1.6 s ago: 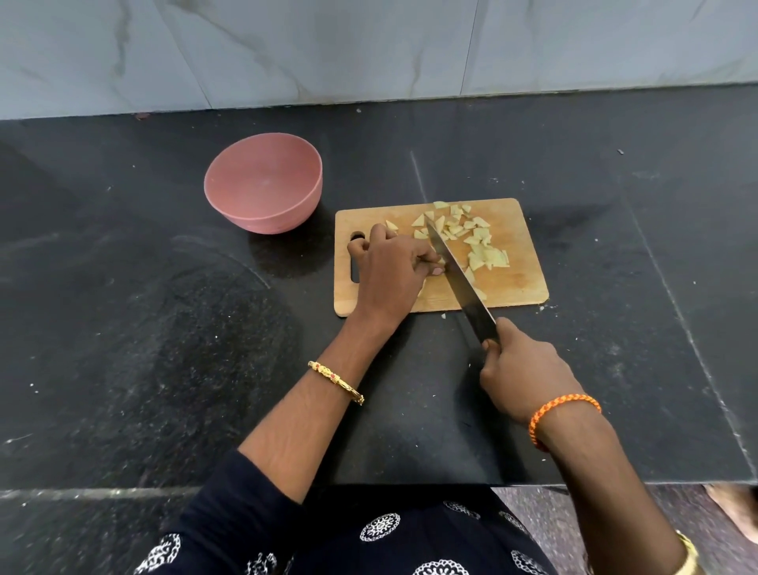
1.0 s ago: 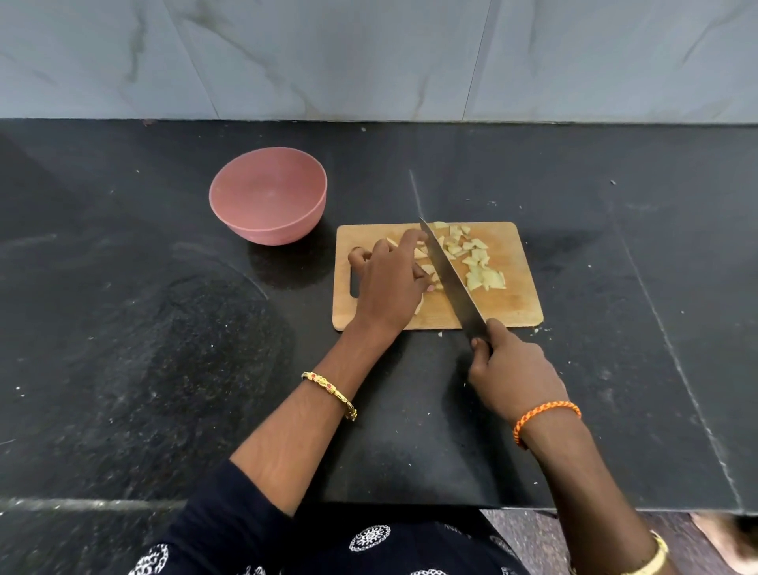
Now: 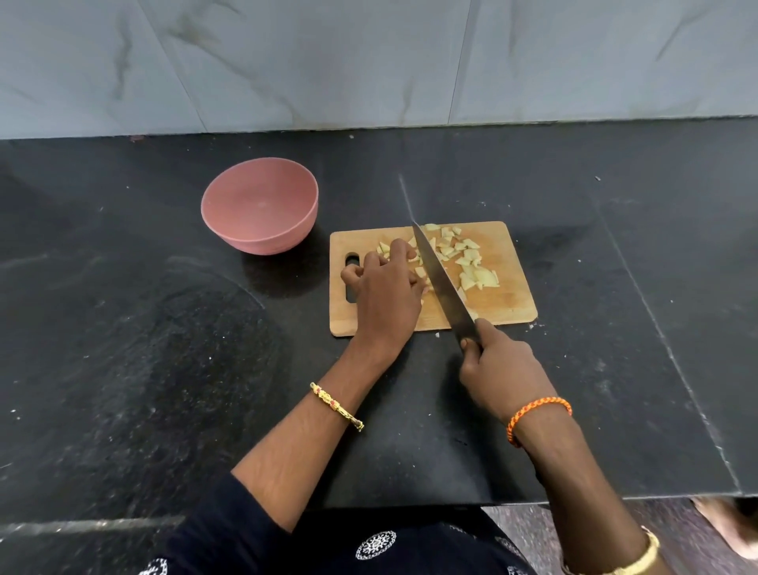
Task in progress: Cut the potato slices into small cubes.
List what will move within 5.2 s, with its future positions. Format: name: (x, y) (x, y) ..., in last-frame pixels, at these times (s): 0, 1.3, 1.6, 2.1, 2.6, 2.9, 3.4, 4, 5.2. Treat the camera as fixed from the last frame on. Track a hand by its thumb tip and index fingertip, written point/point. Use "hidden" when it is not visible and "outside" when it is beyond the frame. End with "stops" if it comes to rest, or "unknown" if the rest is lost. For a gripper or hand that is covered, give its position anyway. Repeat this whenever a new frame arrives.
large kitchen knife with black handle: (459, 318) (484, 320) (508, 306) (503, 313) (500, 324) (537, 316) (538, 318) (546, 337) (552, 304)
chopped potato pieces: (448, 261) (432, 270) (434, 266) (437, 268) (436, 270) (442, 267) (433, 265) (431, 269) (437, 273)
left hand: (423, 276)/(412, 245) (413, 279)/(415, 264) (450, 282)/(434, 264) (445, 247)/(436, 249) (444, 273)/(435, 260) (472, 252)/(469, 246) (488, 280)/(484, 276) (477, 278)/(470, 258) (381, 258)/(384, 220)
right hand: (465, 337)/(465, 341) (492, 342)/(493, 345) (509, 327)/(511, 336) (505, 334)/(506, 345) (508, 346)/(504, 352) (539, 343)/(539, 354) (544, 338)/(547, 352) (558, 357)/(550, 364) (559, 323)/(559, 333)

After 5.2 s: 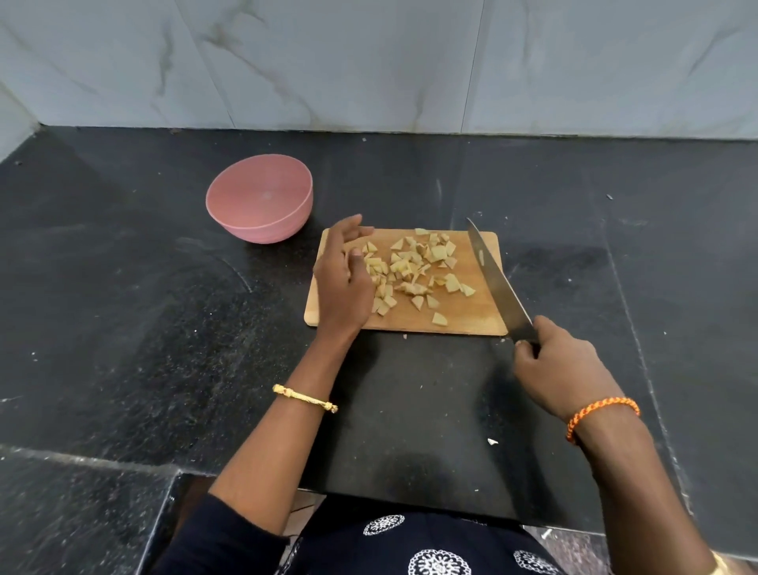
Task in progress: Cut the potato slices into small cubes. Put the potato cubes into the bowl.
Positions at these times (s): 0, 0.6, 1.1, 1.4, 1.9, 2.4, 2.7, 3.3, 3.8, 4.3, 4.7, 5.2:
large kitchen knife with black handle: (516, 319) (484, 316) (489, 281) (483, 297) (455, 339) (438, 353) (467, 345) (499, 335) (516, 326) (505, 311) (564, 314) (546, 319)
chopped potato pieces: (409, 275) (396, 276) (405, 274) (402, 281) (375, 297) (375, 297) (375, 297) (383, 284) (388, 278) (395, 277) (389, 279) (389, 279)
left hand: (355, 255)/(361, 219) (344, 235)/(362, 236) (374, 232)/(370, 223) (373, 233)/(370, 224) (421, 252)/(365, 214) (398, 240)/(392, 229) (394, 226)/(394, 225) (469, 313)/(439, 252) (434, 273)/(405, 227) (380, 252)/(340, 239) (378, 270)/(349, 256) (331, 247)/(347, 247)
right hand: (521, 338)/(520, 349) (504, 336)/(486, 307) (511, 301)/(487, 271) (511, 306)/(479, 275) (454, 358)/(446, 352) (435, 376)/(422, 360) (461, 363)/(451, 351) (497, 350)/(485, 346) (513, 344)/(502, 330) (503, 331)/(506, 306) (553, 335)/(568, 323) (533, 326)/(551, 317)

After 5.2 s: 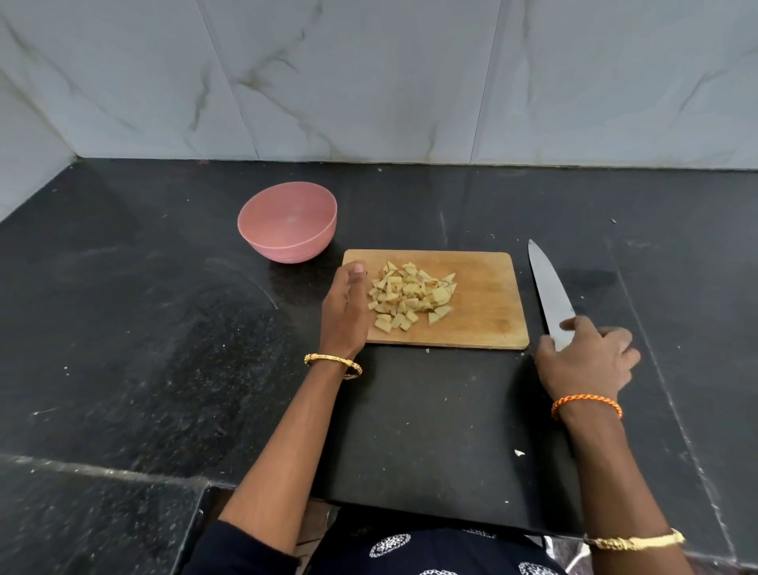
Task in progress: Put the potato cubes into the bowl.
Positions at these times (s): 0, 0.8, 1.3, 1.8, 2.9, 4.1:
chopped potato pieces: (409, 296) (405, 294) (396, 290) (385, 288) (432, 284) (296, 168)
left hand: (358, 264)/(371, 265) (412, 266)/(404, 250) (405, 245)/(400, 230) (355, 242)/(377, 247) (384, 252)/(402, 256) (250, 144)/(292, 147)
right hand: (551, 339)/(567, 331) (381, 328)/(410, 262) (374, 298)/(391, 257) (366, 297)/(383, 267) (424, 250)/(427, 256) (304, 151)/(289, 143)

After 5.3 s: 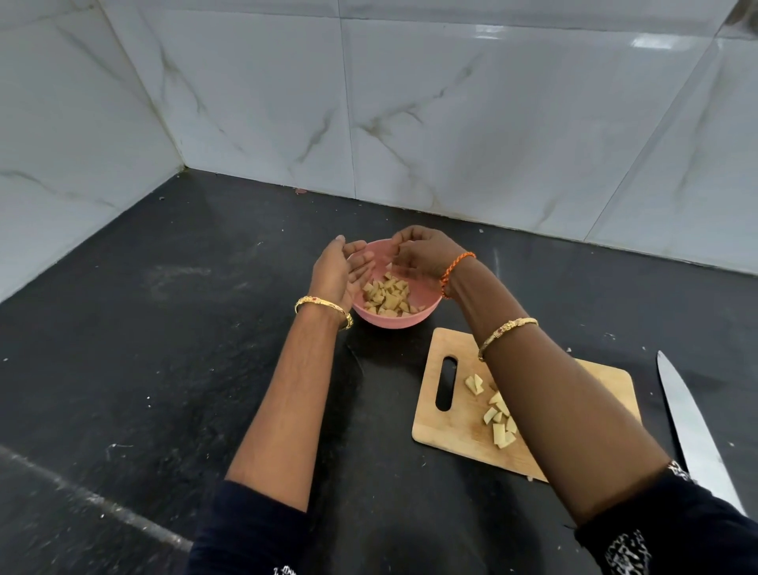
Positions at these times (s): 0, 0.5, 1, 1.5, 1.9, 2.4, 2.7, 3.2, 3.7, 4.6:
left hand: (346, 241)/(370, 247) (364, 244)/(374, 242) (481, 338)/(493, 346) (460, 345)/(480, 341) (465, 351)/(482, 350) (471, 357)/(484, 351) (468, 356)/(478, 354) (517, 355)/(531, 357) (450, 264)/(473, 266) (401, 267)/(402, 245)
right hand: (400, 269)/(391, 255) (405, 248)/(405, 246) (502, 428)/(555, 388) (462, 401)/(484, 364) (481, 387)/(485, 380) (487, 401)/(507, 393) (544, 379)/(552, 377) (583, 347)/(592, 360) (486, 244)/(490, 255) (431, 243)/(419, 236)

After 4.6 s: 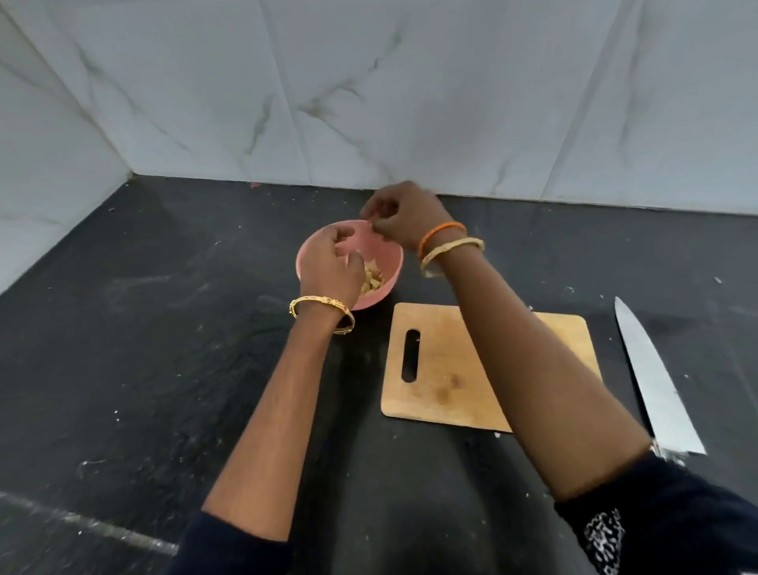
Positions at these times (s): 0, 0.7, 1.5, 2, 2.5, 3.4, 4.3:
left hand: (351, 248)/(351, 226) (514, 359)/(517, 346) (509, 353)/(506, 342) (405, 246)/(403, 241) (341, 245)/(336, 235) (309, 274)/(315, 259) (490, 426)/(458, 370)
right hand: (378, 220)/(366, 215) (541, 381)/(522, 349) (515, 370)/(519, 360) (435, 235)/(447, 229) (361, 223)/(355, 220) (379, 274)/(383, 279) (500, 403)/(516, 377)

